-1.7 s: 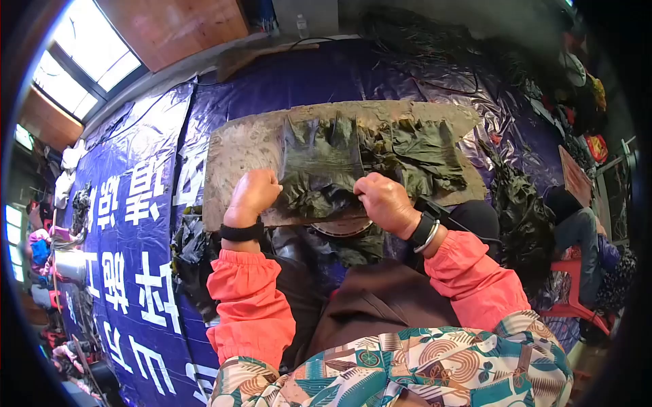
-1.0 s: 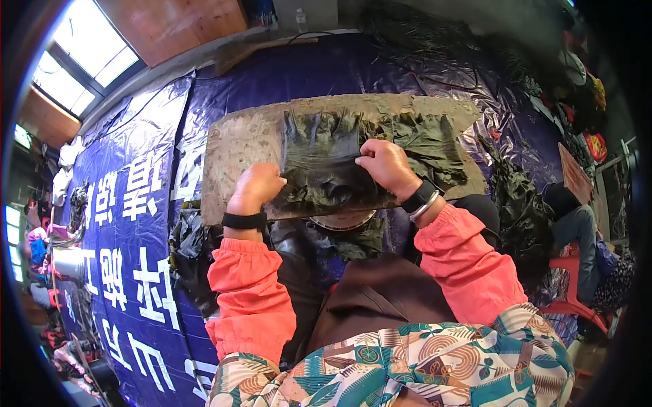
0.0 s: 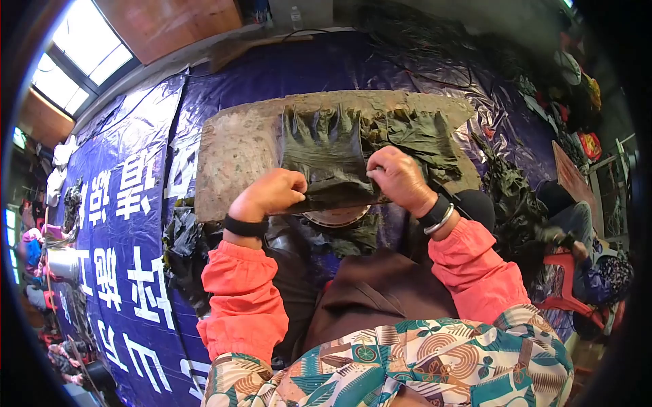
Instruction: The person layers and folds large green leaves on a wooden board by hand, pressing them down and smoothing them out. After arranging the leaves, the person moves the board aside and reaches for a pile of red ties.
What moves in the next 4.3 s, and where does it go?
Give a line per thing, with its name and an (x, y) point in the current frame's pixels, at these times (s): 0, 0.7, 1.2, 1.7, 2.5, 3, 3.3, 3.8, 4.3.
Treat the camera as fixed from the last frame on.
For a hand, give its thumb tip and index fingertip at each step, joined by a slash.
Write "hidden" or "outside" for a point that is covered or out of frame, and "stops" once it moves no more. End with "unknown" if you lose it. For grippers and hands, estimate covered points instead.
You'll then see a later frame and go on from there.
left hand: (302, 198)/(302, 193) (309, 208)/(310, 204) (297, 187)/(296, 174) (292, 154)/(292, 137) (290, 154)/(283, 135) (293, 163)/(278, 144) (294, 153)/(277, 131) (296, 155)/(282, 134) (298, 155)/(283, 136)
right hand: (373, 172)/(374, 169) (379, 181)/(374, 176) (355, 210)/(353, 206) (360, 149)/(357, 136) (365, 170)/(361, 151) (382, 168)/(377, 152) (449, 143)/(457, 139) (402, 148)/(401, 139) (384, 162)/(384, 155)

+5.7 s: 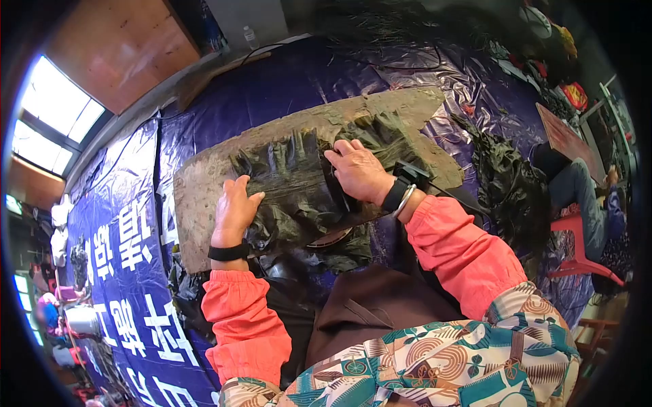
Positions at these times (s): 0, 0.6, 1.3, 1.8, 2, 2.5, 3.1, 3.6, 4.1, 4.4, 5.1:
smooth folded dark green kelp leaf: (287, 189) (288, 175) (271, 178) (271, 178) hidden hidden hidden hidden hidden hidden hidden
long wrinkled green kelp leaf: (379, 148) (379, 155) (368, 157) (344, 172) (338, 172) (309, 182) (303, 184) (291, 190) (272, 199) (268, 201) (263, 205)
left hand: (262, 194)/(247, 177) (301, 197)/(299, 178) (328, 188)/(317, 176) (285, 174)/(286, 177) (264, 182)/(268, 184) (158, 209)/(163, 204) (190, 231)/(178, 221) (178, 240)/(171, 236) (186, 217)/(182, 218) (191, 225)/(184, 227) (195, 260)/(189, 251)
right hand: (341, 171)/(332, 157) (373, 173)/(365, 158) (344, 180)/(345, 168) (398, 117)/(396, 120) (425, 109)/(422, 111) (445, 110)/(443, 112) (441, 116)/(446, 116) (317, 222)/(303, 217) (262, 235)/(260, 234) (246, 263)/(238, 253) (253, 260)/(239, 253)

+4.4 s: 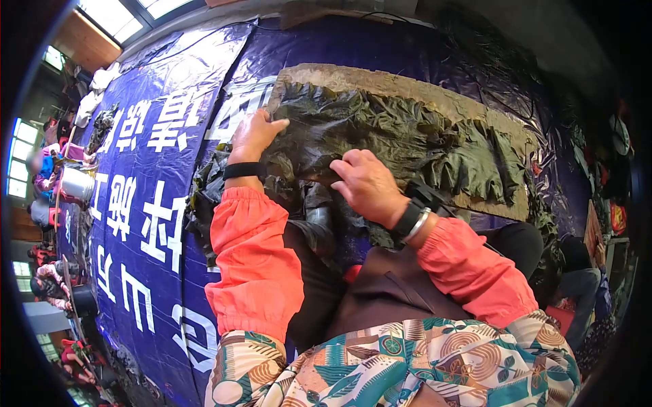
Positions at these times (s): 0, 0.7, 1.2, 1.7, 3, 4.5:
left hand: (283, 123)/(270, 121) (265, 160)/(261, 149) (292, 109)/(290, 95) (287, 107)/(289, 102) (341, 131)/(335, 104) (347, 131)/(337, 101)
right hand: (340, 186)/(341, 172) (349, 186)/(339, 173) (373, 110)/(373, 104) (353, 97)/(353, 93) (385, 114)/(389, 112) (384, 76)/(381, 68)

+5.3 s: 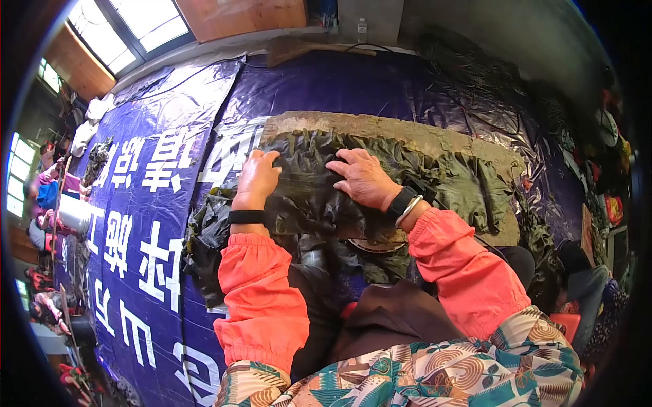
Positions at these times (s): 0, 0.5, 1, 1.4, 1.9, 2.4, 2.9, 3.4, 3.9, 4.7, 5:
long wrinkled green kelp leaf: (375, 183) (376, 183) (377, 182) (376, 183) (379, 185) (381, 184) (387, 185) (397, 181) (418, 189) (412, 193) (413, 193)
left hand: (280, 167)/(278, 151) (251, 159)/(247, 150) (261, 131)/(265, 126) (266, 160)/(257, 150) (258, 187)/(252, 172) (259, 148)/(268, 136) (283, 144)/(296, 133) (266, 163)/(275, 149) (343, 192)/(353, 175) (368, 201)/(375, 181) (373, 199)/(379, 177)
right hand: (340, 186)/(334, 166) (340, 187)/(332, 165) (341, 187)/(333, 165) (341, 187)/(333, 167) (341, 187)/(333, 167) (341, 189)/(333, 166) (341, 188)/(335, 167) (341, 187)/(339, 173) (419, 180)/(416, 175) (466, 215)/(464, 209) (435, 222)/(434, 217)

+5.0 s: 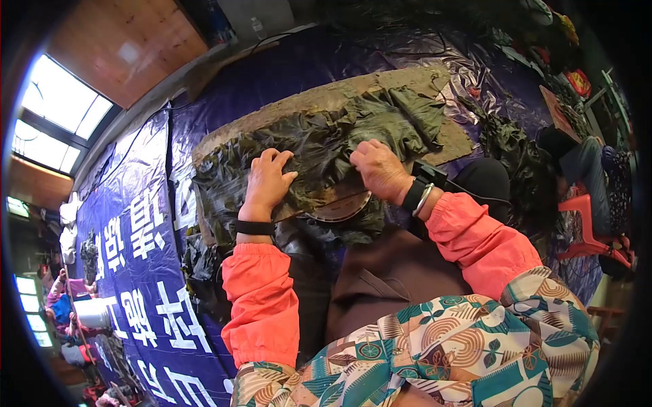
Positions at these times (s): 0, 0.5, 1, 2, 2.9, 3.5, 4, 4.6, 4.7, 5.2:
long wrinkled green kelp leaf: (326, 153) (325, 151) (333, 146) (336, 151) (346, 140) (340, 147) (334, 144) (332, 146) (336, 144) (358, 133)
right hand: (361, 168)/(357, 164) (347, 180)/(341, 176) (380, 187)/(373, 178) (435, 150)/(430, 145) (454, 90)/(458, 87) (469, 81)/(475, 80) (376, 147)/(370, 136) (424, 118)/(422, 118) (444, 112)/(442, 110) (444, 126)/(443, 124)

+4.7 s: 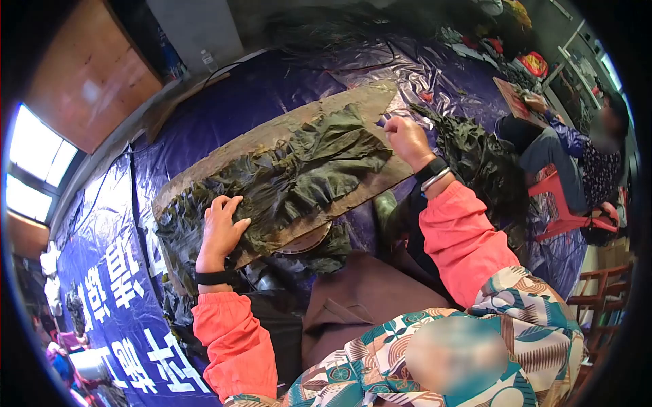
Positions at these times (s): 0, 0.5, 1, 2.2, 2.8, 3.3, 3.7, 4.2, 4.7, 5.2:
long wrinkled green kelp leaf: (283, 185) (304, 170) (339, 155) (278, 185) (265, 194) (263, 198) (257, 200) (246, 206) (244, 205) (260, 193)
left hand: (248, 223)/(242, 197) (313, 139)/(312, 123) (357, 110)/(350, 106) (300, 178)/(303, 155) (121, 235)/(116, 229) (165, 248)/(160, 255) (168, 249)/(166, 254) (167, 253)/(164, 245) (172, 248)/(164, 238) (166, 216)/(163, 203)
right hand: (390, 132)/(388, 130) (392, 146)/(391, 144) (392, 144)/(391, 143) (365, 138)/(362, 136) (363, 128)/(371, 125) (362, 125)/(371, 122) (343, 139)/(339, 124) (217, 301)/(188, 287) (192, 289)/(187, 280) (204, 281)/(187, 252)

